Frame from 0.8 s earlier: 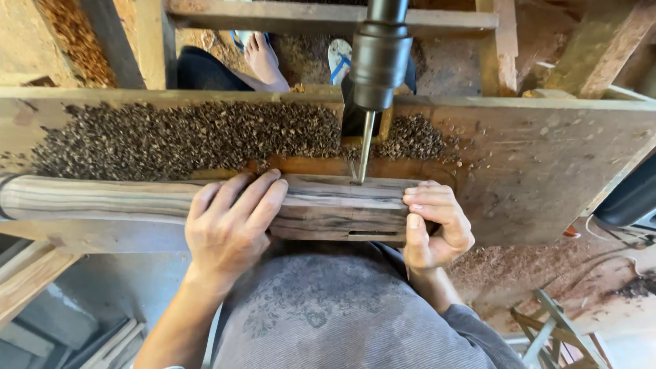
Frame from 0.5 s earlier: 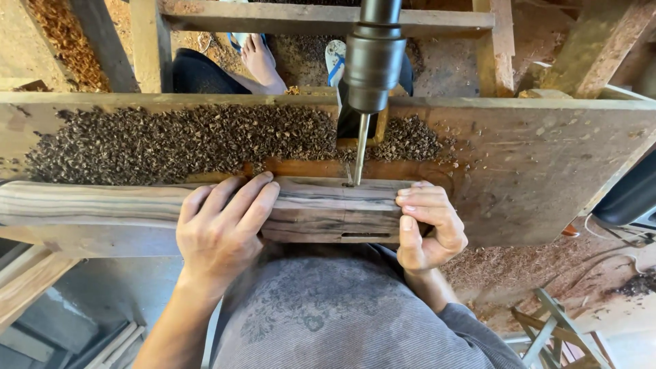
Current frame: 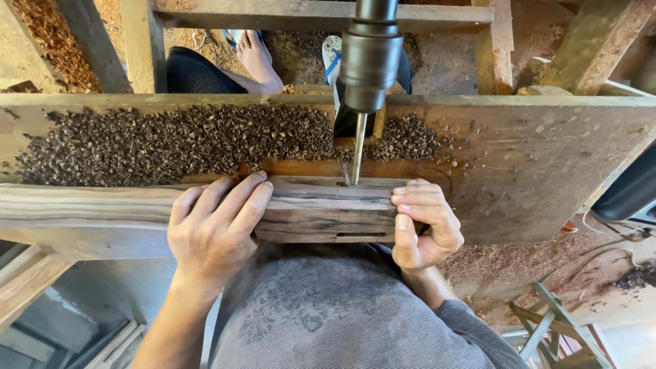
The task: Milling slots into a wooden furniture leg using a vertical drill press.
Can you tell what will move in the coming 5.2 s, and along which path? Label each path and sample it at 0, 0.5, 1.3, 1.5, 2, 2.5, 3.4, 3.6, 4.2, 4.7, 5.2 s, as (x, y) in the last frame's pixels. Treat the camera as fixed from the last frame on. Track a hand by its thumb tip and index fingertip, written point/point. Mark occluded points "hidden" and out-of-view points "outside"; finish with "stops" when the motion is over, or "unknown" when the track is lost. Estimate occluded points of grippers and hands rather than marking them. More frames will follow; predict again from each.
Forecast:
right hand: (403, 211)/(405, 207) (406, 211)/(408, 207) (410, 208)/(409, 202) (412, 208)/(410, 201) (414, 205)/(411, 196) (413, 203)/(411, 195) (409, 211)/(409, 207) (409, 209)/(408, 205) (413, 199)/(412, 195) (409, 207)/(410, 204) (412, 200)/(412, 197)

